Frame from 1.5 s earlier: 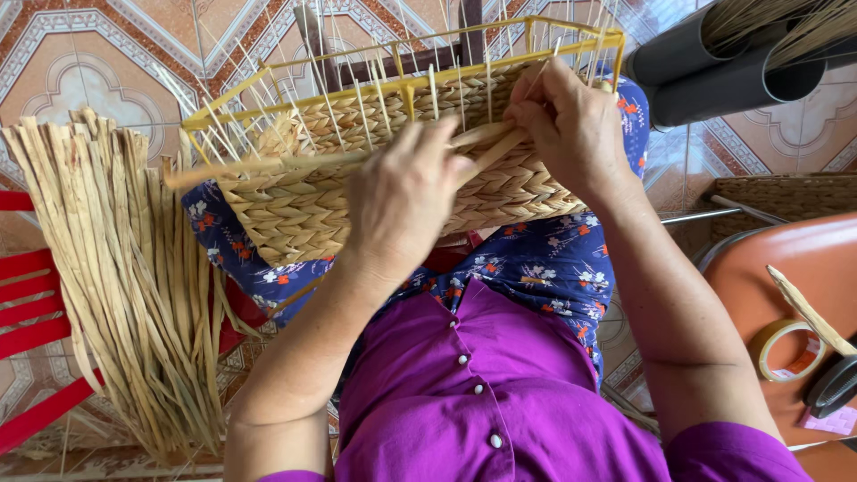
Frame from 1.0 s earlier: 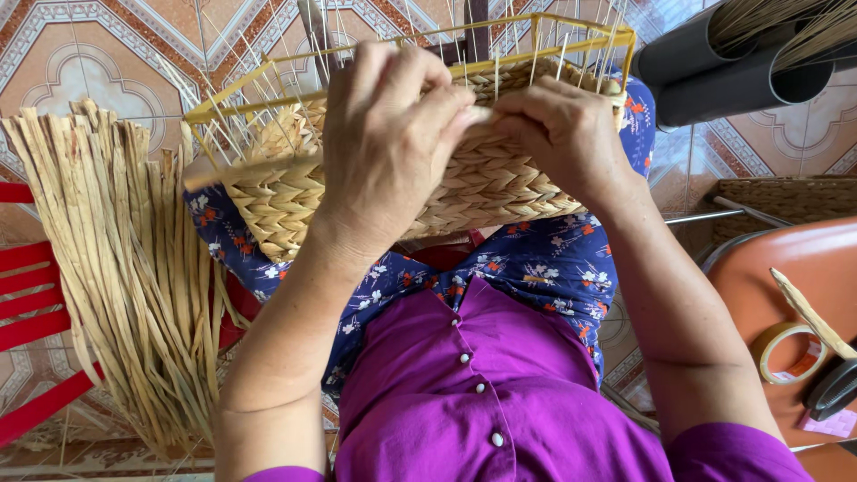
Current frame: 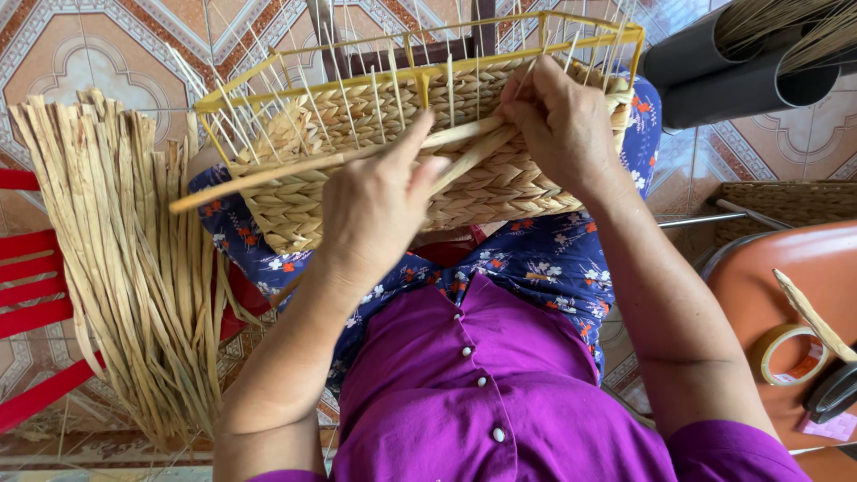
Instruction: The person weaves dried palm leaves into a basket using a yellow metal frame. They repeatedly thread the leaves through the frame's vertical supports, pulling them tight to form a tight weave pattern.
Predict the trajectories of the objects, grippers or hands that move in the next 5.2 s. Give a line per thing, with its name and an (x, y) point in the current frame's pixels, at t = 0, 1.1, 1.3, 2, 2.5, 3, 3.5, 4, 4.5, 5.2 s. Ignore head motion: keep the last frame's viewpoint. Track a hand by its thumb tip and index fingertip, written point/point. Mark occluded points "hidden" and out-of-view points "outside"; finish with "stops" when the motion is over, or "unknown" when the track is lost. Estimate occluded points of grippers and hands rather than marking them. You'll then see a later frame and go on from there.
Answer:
woven basket with yellow metal frame: (422, 139) (428, 142) (428, 144) (432, 140) (432, 140) (431, 142) (430, 142) (436, 140) stops
dried palm leaf strand: (335, 161) (397, 63) (305, 93) (490, 54) (326, 156) (320, 212) (313, 68) (308, 110) (301, 248) (296, 149)
dried palm leaf strand: (449, 174) (319, 216) (304, 196) (387, 201) (443, 204) (381, 195) (312, 185) (329, 243) hidden hidden
left hand: (438, 158)/(427, 120) (527, 135)/(501, 133) (468, 101)/(454, 83) (487, 112)/(477, 112) (436, 147)/(413, 127) (453, 155)/(453, 129) (467, 128)/(435, 125) (458, 140)/(445, 123) (448, 193)/(439, 132) (429, 134)/(433, 142)
right hand: (507, 99)/(516, 94) (499, 107)/(499, 91) (492, 101)/(489, 95) (515, 96)/(515, 84) (492, 122)/(496, 115) (514, 86)/(515, 68) (483, 112)/(483, 105) (468, 119)/(462, 116) (470, 95)/(471, 83) (457, 121)/(454, 117)

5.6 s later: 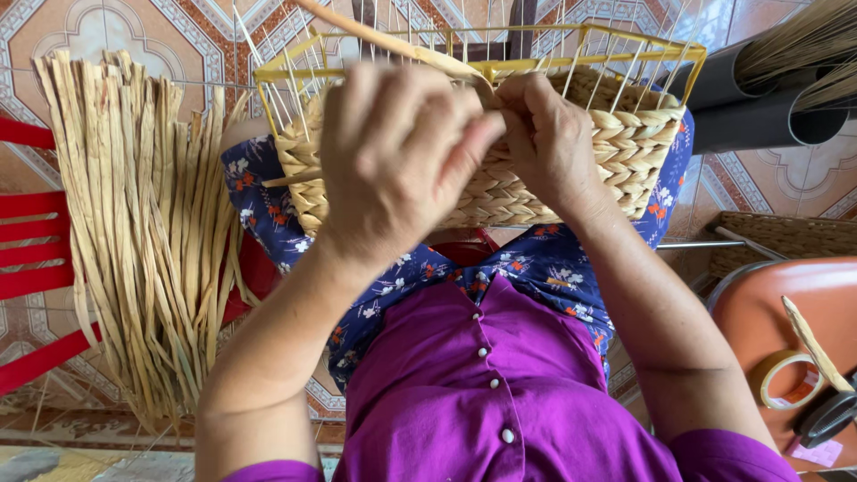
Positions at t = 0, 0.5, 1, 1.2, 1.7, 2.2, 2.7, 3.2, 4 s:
dried palm leaf strand: (395, 46) (472, 169) (481, 168) (456, 204) (456, 204) (456, 204) (468, 133) (476, 83) (384, 77)
dried palm leaf strand: (308, 177) (494, 49) (552, 52) (457, 102) (380, 128) (384, 141) (372, 144) (363, 147) hidden
left hand: (478, 126)/(451, 108) (471, 129)/(470, 123) (474, 100)/(470, 99) (438, 109)/(429, 113) (355, 119)/(369, 119) (420, 202)/(393, 156) (431, 133)/(409, 116) (495, 146)/(479, 139) (452, 137)/(418, 132)
right hand: (502, 103)/(509, 96) (511, 136)/(501, 104) (511, 137)/(498, 109) (586, 146)/(576, 129) (677, 152)/(688, 131) (639, 125)/(630, 115) (470, 128)/(475, 116) (498, 121)/(496, 116) (469, 121)/(465, 111)

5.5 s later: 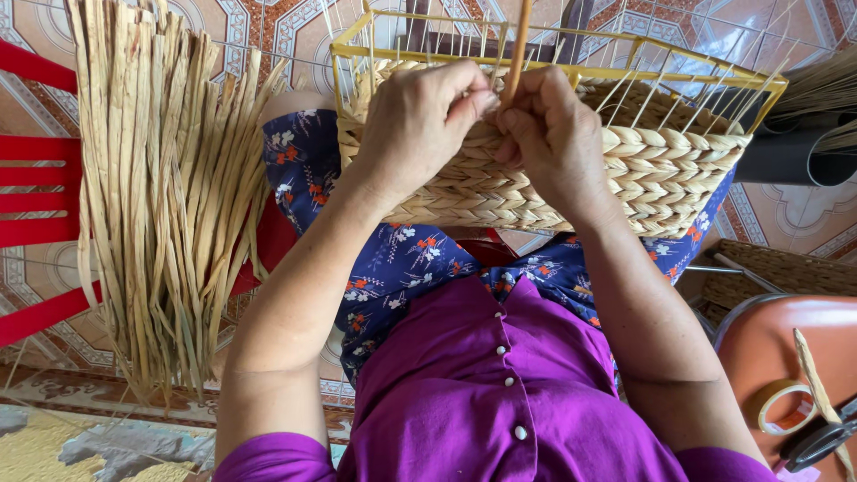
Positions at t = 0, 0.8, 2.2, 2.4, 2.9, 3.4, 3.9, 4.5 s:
woven basket with yellow metal frame: (546, 134) (525, 126) (568, 126) (549, 121) (555, 131) (577, 126) (575, 132) (580, 132)
dried palm leaf strand: (518, 47) (442, 155) stops
long dried palm leaf strand: hidden hidden (344, 78) (360, 70) (380, 112) (355, 208) (341, 178) (304, 160)
left hand: (492, 99)/(487, 91) (331, 131)/(319, 101) (326, 152)/(335, 131) (361, 173)/(367, 158) (368, 195)/(377, 193) (386, 211)/(387, 187) (478, 146)/(481, 127) (506, 143)/(502, 128)
right hand: (507, 110)/(514, 101) (570, 124)/(572, 93) (766, 140)/(767, 122) (757, 118)/(758, 100) (764, 133)/(764, 119) (580, 213)/(597, 153) (544, 124)/(543, 103) (535, 156)/(548, 153)

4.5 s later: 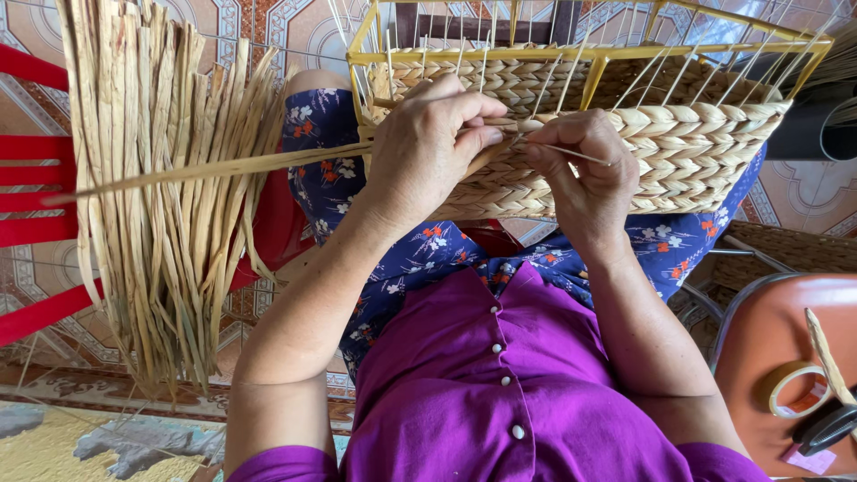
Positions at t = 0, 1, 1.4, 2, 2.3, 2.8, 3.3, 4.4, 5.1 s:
woven basket with yellow metal frame: (573, 120) (568, 120) (569, 120) (566, 117) (569, 113) (569, 115) (563, 114) (552, 118) (558, 113)
dried palm leaf strand: (482, 158) (489, 94) (491, 72) (464, 108) (452, 125) (431, 152) stops
long dried palm leaf strand: (288, 159) (265, 229) (297, 248) (284, 284) (301, 243) (193, 84) (248, 269) (395, 249) (358, 255)
left hand: (497, 134)/(493, 118) (447, 121)/(422, 110) (474, 105)/(468, 108) (436, 153)/(416, 100) (433, 148)/(437, 110) (365, 78)/(346, 76) (410, 126)/(387, 113) (389, 189)/(369, 169) (93, 160)/(90, 158)
right hand: (528, 147)/(541, 143) (470, 125)/(472, 107) (497, 102)/(497, 93) (465, 99)/(475, 95) (477, 97)/(475, 86) (448, 116)/(453, 105) (484, 131)/(471, 127) (508, 101)/(504, 81) (567, 125)/(563, 128)

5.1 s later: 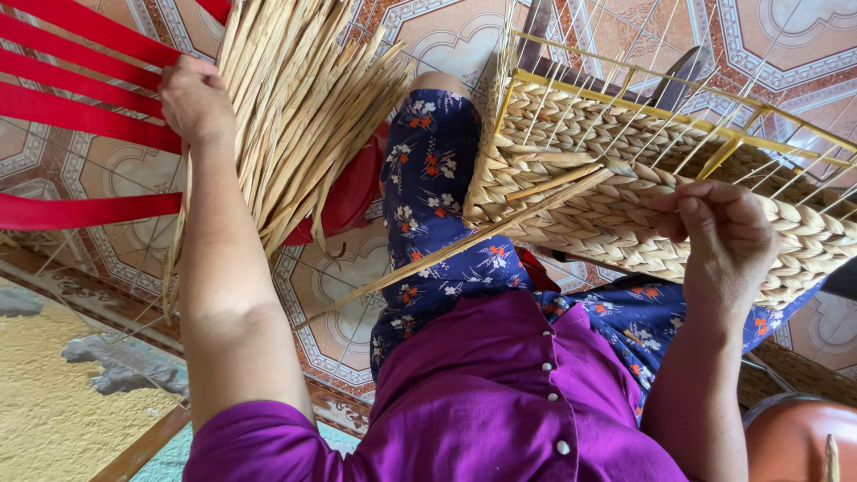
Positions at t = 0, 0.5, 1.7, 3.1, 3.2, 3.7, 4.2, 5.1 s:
woven basket with yellow metal frame: (669, 181) (669, 181) (698, 183) stops
long dried palm leaf strand: (455, 248) (455, 248) (455, 248) (487, 249) (486, 260) (412, 222) (423, 33) (478, 269)
long dried palm leaf strand: (228, 60) (281, 31) (420, 139) (394, 130) (413, 153) (421, 205) (346, 269) (370, 135)
left hand: (216, 76)/(214, 74) (268, 49)/(279, 43) (565, 139)/(571, 125) (606, 162)/(596, 150) (605, 157)/(595, 155) (565, 182)/(581, 154) (596, 150)/(578, 130) (542, 153)/(534, 139)
right hand: (691, 196)/(686, 197) (709, 196)/(711, 179) (636, 157)/(652, 157) (611, 204)/(629, 203) (624, 187)/(635, 193) (641, 126)/(655, 125) (596, 144)/(608, 136) (587, 146)/(597, 139)

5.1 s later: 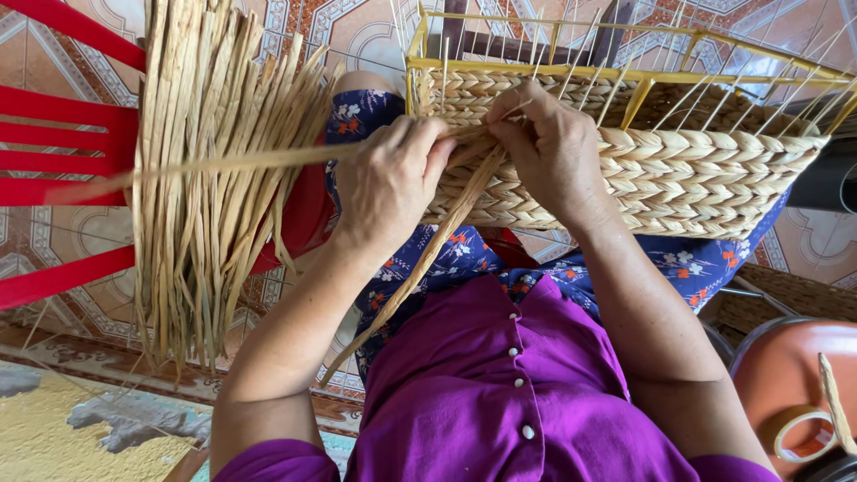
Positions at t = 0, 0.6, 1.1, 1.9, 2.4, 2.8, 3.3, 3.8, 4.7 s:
long dried palm leaf strand: (422, 265) (416, 279) (334, 194) (400, 49) (327, 176) (298, 165) (270, 167) (447, 39) (285, 181)
long dried palm leaf strand: (274, 159) (313, 222) (281, 182) (298, 258) (381, 204) (448, 161) (209, 135) (293, 191) (293, 106)
left hand: (451, 139)/(438, 127) (466, 143)/(454, 128) (452, 148)/(448, 124) (454, 118)/(456, 123) (449, 138)/(445, 118) (450, 167)/(433, 128) (421, 134)/(421, 112) (439, 105)/(438, 107) (397, 150)/(390, 130)
right hand: (492, 122)/(499, 114) (499, 124)/(503, 124) (497, 114)/(503, 110) (484, 113)/(489, 101) (467, 113)/(463, 111) (460, 101)/(470, 91) (428, 113)/(429, 88) (472, 100)/(473, 95) (443, 108)/(444, 92)

